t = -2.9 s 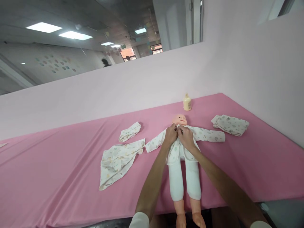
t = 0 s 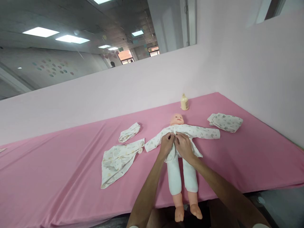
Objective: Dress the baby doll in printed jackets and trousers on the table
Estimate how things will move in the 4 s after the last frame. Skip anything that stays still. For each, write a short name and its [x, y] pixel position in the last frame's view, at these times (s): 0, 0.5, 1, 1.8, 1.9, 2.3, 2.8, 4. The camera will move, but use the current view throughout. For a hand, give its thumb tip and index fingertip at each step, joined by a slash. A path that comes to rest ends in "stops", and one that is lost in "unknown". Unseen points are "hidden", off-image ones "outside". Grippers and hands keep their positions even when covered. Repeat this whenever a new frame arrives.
left hand: [174, 134]/[177, 137] [174, 134]/[174, 138] [175, 137]/[177, 139] [172, 145]/[173, 145] [171, 145]/[173, 148] [175, 145]/[176, 144] [177, 147]/[179, 147] [176, 144]/[178, 148]
right hand: [177, 138]/[172, 137] [178, 138]/[174, 134] [181, 141]/[176, 137] [186, 146]/[183, 146] [186, 146]/[183, 145] [185, 145]/[183, 144] [183, 147]/[179, 146] [179, 152]/[172, 150]

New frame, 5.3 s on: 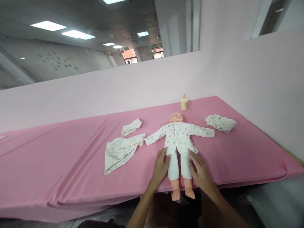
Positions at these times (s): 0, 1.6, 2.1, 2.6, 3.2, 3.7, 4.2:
white printed baby trousers: [221, 123] [221, 124] [214, 132] outside hidden hidden hidden
left hand: [168, 155]/[167, 148] outside [184, 227]/[185, 205] outside/[177, 187] outside outside outside
right hand: [190, 164]/[187, 152] [224, 131]/[226, 124] [225, 128]/[223, 130] [223, 224]/[218, 223] outside outside outside

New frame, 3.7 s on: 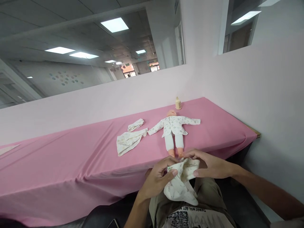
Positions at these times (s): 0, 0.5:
white printed baby trousers: [181, 182] [176, 194]
left hand: [177, 171]/[178, 174] [173, 178]/[167, 181]
right hand: [193, 174]/[184, 162] [189, 184]/[184, 177]

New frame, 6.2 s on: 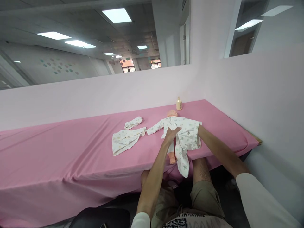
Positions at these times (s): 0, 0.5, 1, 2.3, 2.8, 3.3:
white printed baby trousers: [187, 141] [186, 142] [183, 144] [180, 161] [176, 160] [168, 160]
left hand: [180, 129]/[178, 125] [184, 130]/[184, 129] [175, 127]/[177, 125] [168, 152]/[169, 150] [159, 151]/[162, 146] [153, 159]/[151, 157]

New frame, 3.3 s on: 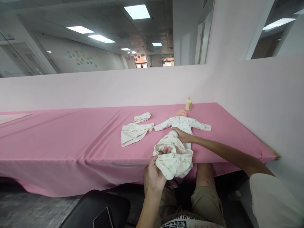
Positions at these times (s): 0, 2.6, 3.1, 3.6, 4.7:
white printed baby trousers: [174, 158] [177, 167] [177, 165] [177, 146] [182, 166]
left hand: [160, 155]/[159, 153] [170, 142]/[173, 143] [174, 144]/[174, 145] [178, 149]/[169, 142] [177, 136]/[177, 136]
right hand: [174, 138]/[170, 130] [169, 158]/[172, 155] [175, 144]/[178, 143] [179, 134]/[177, 133] [192, 165]/[195, 170]

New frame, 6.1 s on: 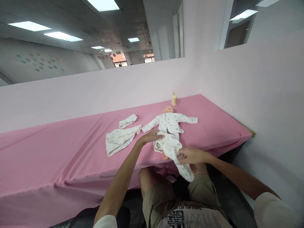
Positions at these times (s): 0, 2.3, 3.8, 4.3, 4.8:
white printed baby trousers: [171, 149] hidden [176, 139] stops
right hand: [178, 162]/[180, 160] [144, 153]/[152, 156] [193, 133]/[190, 134] unknown

